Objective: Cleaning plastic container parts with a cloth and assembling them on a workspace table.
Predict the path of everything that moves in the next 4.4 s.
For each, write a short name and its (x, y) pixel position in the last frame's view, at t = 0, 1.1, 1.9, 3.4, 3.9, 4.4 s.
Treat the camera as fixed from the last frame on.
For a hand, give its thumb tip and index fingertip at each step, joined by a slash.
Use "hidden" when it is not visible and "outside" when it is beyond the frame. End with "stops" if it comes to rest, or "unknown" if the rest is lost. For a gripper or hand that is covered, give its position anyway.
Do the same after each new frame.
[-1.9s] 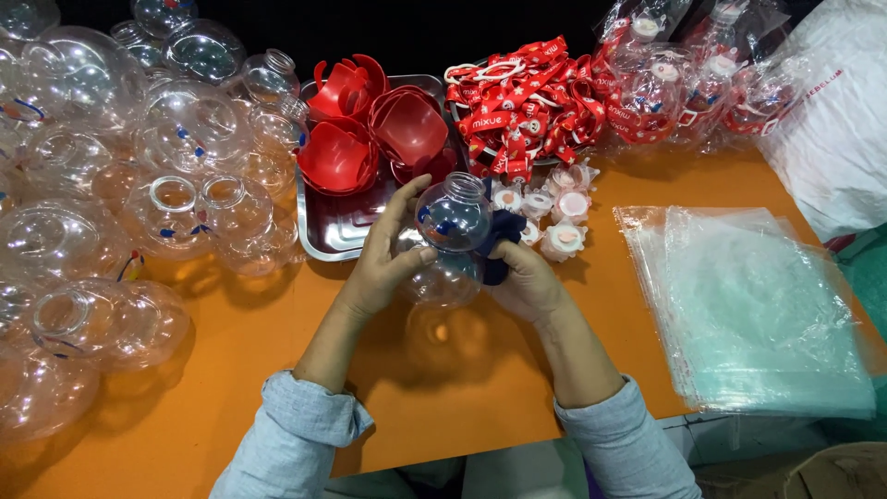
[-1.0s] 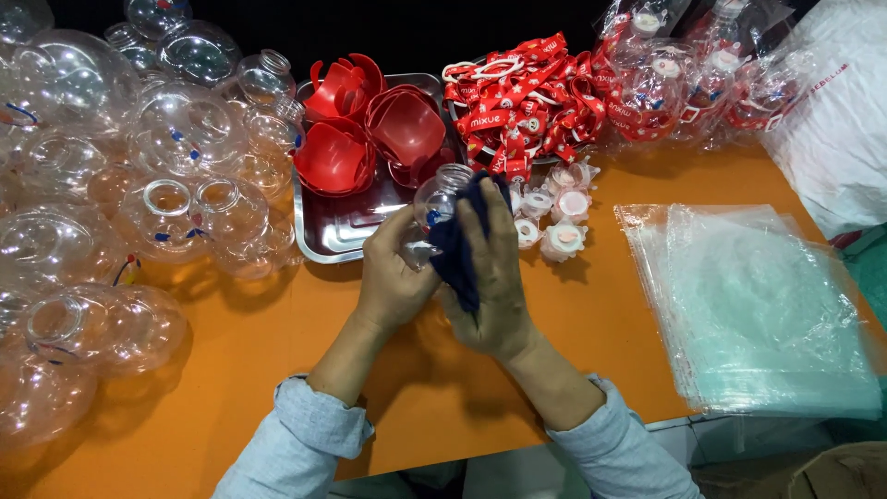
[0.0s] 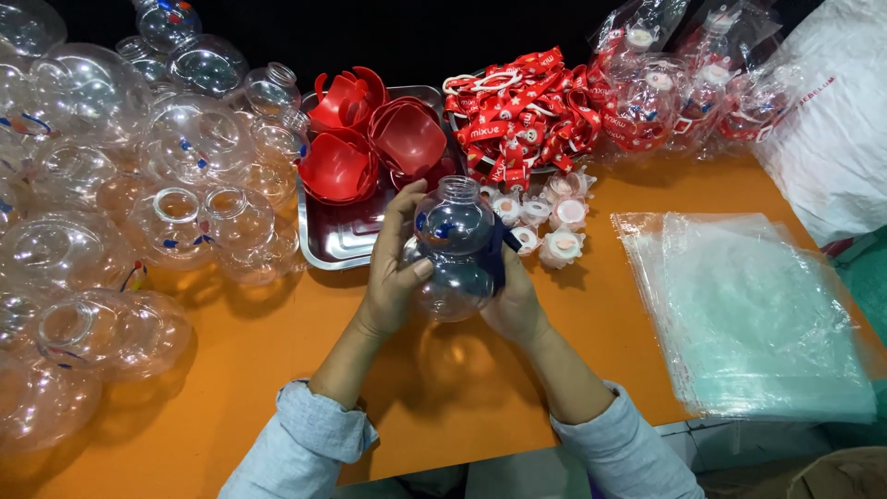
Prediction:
clear snowman-shaped plastic bottle: (453, 249) (426, 221) (405, 202) (398, 213) (439, 231) (449, 237)
navy blue cloth: (493, 249) (458, 245) (388, 278) (459, 240) (476, 236) (492, 238)
left hand: (432, 266)/(429, 197) (431, 231)/(418, 225) (375, 204)/(418, 195) (349, 208)/(379, 175) (461, 245)/(416, 208) (472, 263)/(429, 204)
right hand: (490, 239)/(456, 227) (449, 295)/(466, 211) (387, 328)/(379, 271) (428, 289)/(456, 225) (453, 268)/(476, 224) (450, 266)/(485, 205)

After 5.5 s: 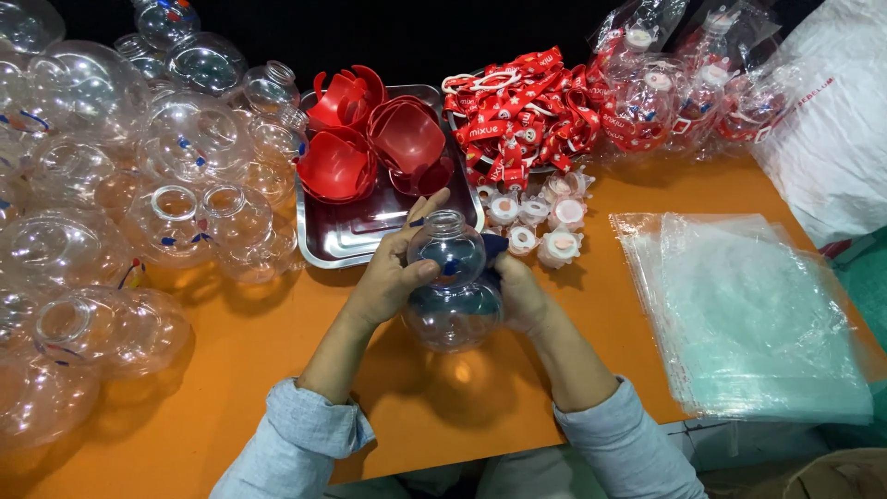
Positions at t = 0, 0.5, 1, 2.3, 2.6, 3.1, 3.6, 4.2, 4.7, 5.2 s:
clear snowman-shaped plastic bottle: (450, 280) (457, 274) (463, 294) (440, 251) (424, 227) (416, 218) (427, 228) (413, 229) (435, 230) (417, 198)
navy blue cloth: (488, 256) (498, 237) (490, 231) (500, 227) (478, 247) (445, 272) (476, 213) (487, 222) (491, 221) (412, 267)
left hand: (443, 274)/(467, 231) (445, 255)/(459, 225) (460, 231)/(450, 219) (470, 273)/(377, 158) (457, 241)/(418, 185) (445, 229)/(427, 202) (399, 241)/(397, 211) (440, 243)/(394, 195) (431, 233)/(434, 210) (393, 216)/(415, 223)
right hand: (460, 251)/(449, 255) (494, 233)/(476, 239) (471, 247)/(467, 224) (500, 252)/(485, 229) (467, 259)/(474, 215) (430, 295)/(459, 236) (500, 230)/(436, 220) (460, 247)/(448, 233) (468, 235)/(466, 220) (421, 293)/(413, 251)

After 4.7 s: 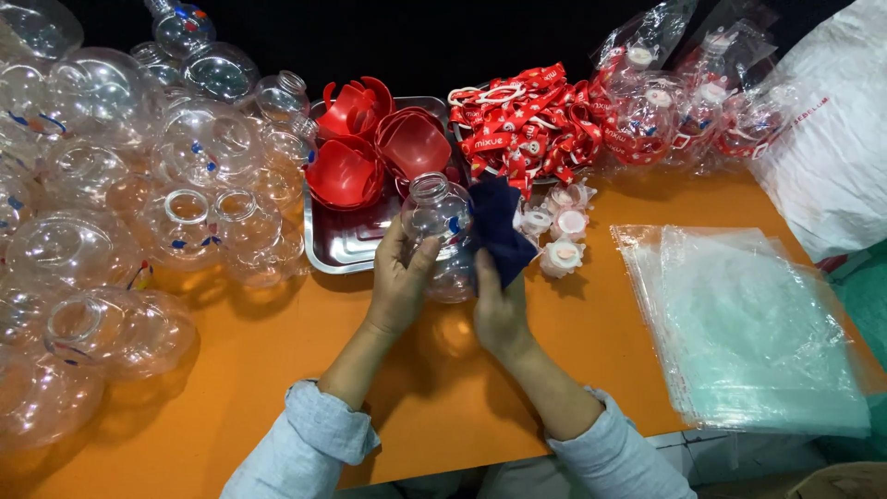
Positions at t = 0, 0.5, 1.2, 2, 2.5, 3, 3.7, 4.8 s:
clear snowman-shaped plastic bottle: (442, 238) (424, 207) (438, 241) (458, 240) (456, 254) (462, 270) (474, 297) (461, 278)
navy blue cloth: (498, 230) (420, 274) (486, 249) (497, 254) (505, 246) (462, 251) (509, 256) (511, 236)
left hand: (439, 240)/(442, 218) (401, 223)/(421, 231) (411, 235)/(437, 224) (451, 256)/(435, 213) (435, 247)/(449, 223) (435, 273)/(449, 259) (484, 298)/(479, 275) (447, 229)/(472, 221)
right hand: (474, 244)/(472, 229) (428, 299)/(421, 258) (461, 272)/(462, 246) (461, 261)/(461, 255) (498, 269)/(486, 265) (453, 280)/(457, 218) (496, 249)/(458, 252) (488, 265)/(473, 240)

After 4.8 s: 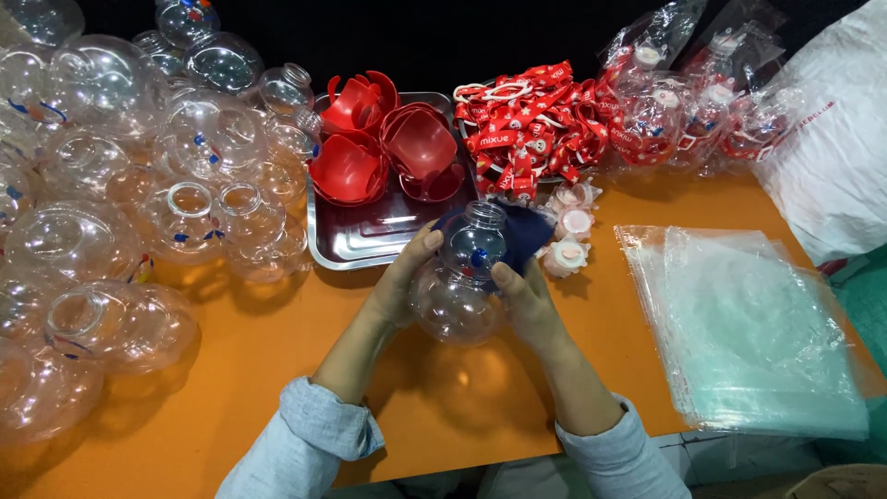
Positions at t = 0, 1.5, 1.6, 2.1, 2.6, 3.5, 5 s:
clear snowman-shaped plastic bottle: (464, 274) (427, 218) (431, 217) (460, 251) (427, 208) (406, 213) (415, 204)
navy blue cloth: (516, 233) (464, 259) (460, 266) (519, 233) (465, 244) (447, 261) (440, 264)
left hand: (452, 225)/(476, 217) (440, 218)/(411, 174) (443, 223)/(416, 173) (456, 240)/(452, 187) (424, 218)/(403, 176) (354, 189)/(402, 183) (393, 204)/(402, 198)
right hand: (492, 262)/(477, 237) (416, 330)/(441, 251) (413, 341)/(439, 266) (518, 240)/(469, 238) (414, 343)/(448, 247) (412, 309)/(416, 268) (406, 342)/(412, 272)

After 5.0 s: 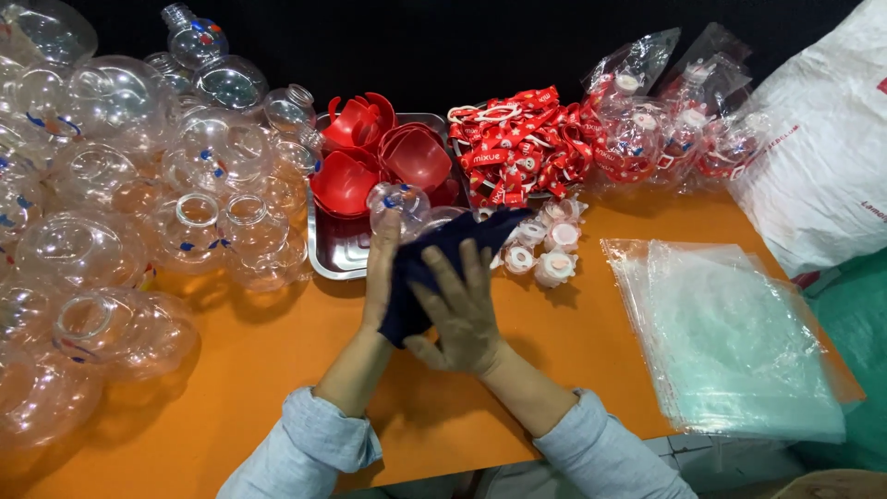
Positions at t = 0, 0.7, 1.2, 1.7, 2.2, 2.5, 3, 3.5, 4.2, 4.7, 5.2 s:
clear snowman-shaped plastic bottle: (412, 215) (451, 261) (450, 239) (446, 227) (444, 239) (425, 229) (401, 200) (405, 203) (450, 259) (447, 270) (454, 284)
navy blue cloth: (437, 270) (487, 260) (466, 274) (480, 226) (490, 229) (479, 232) (428, 246) (458, 250) (479, 255) (489, 263) (495, 257)
left hand: (391, 214)/(399, 209) (437, 244)/(451, 215) (442, 234)/(429, 188) (463, 245)/(402, 182) (470, 257)/(420, 204) (449, 247)/(410, 207) (381, 209)/(389, 210) (393, 204)/(405, 203) (469, 287)/(436, 204) (480, 309)/(453, 204) (476, 317)/(444, 197)
right hand: (404, 346)/(410, 279) (503, 230)/(480, 226) (518, 236)/(455, 244) (506, 245)/(464, 232) (500, 285)/(493, 227) (447, 321)/(463, 244) (404, 339)/(423, 288) (483, 306)/(486, 274) (471, 281)/(455, 256) (468, 273)/(465, 268) (497, 267)/(488, 274)

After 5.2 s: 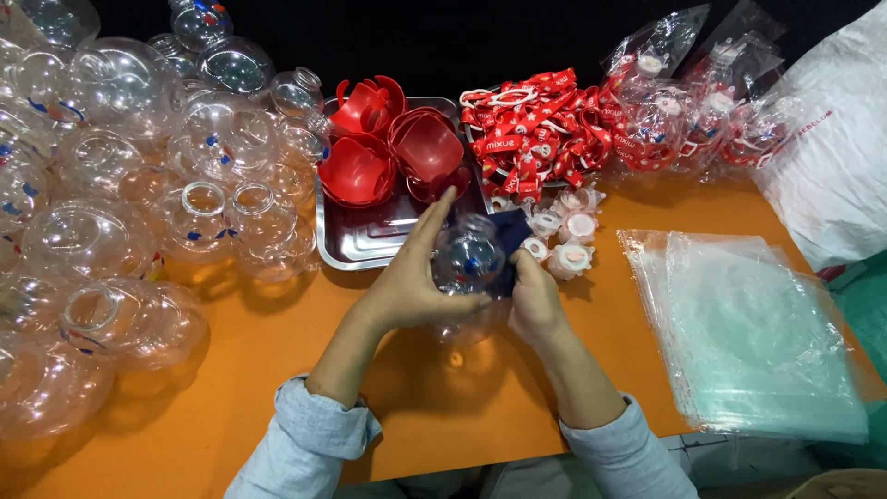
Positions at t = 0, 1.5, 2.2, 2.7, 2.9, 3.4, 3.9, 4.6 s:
clear snowman-shaped plastic bottle: (466, 274) (492, 308) (459, 273) (466, 277) (462, 277) (463, 286) stops
navy blue cloth: (507, 247) (494, 246) (495, 248) (508, 282) (500, 291) (540, 295) (562, 319) (514, 376)
left hand: (489, 310)/(457, 185) (514, 332)/(454, 219) (475, 300)/(421, 212) (479, 309)/(444, 234) (475, 309)/(439, 234) (485, 309)/(441, 238) (545, 390)/(513, 340) (515, 384)/(514, 361)
right hand: (509, 257)/(500, 264) (490, 260)/(498, 237) (491, 266)/(478, 250) (497, 315)/(498, 265) (506, 325)/(501, 276) (566, 305)/(549, 281) (613, 321)/(581, 292) (552, 378)/(520, 340)

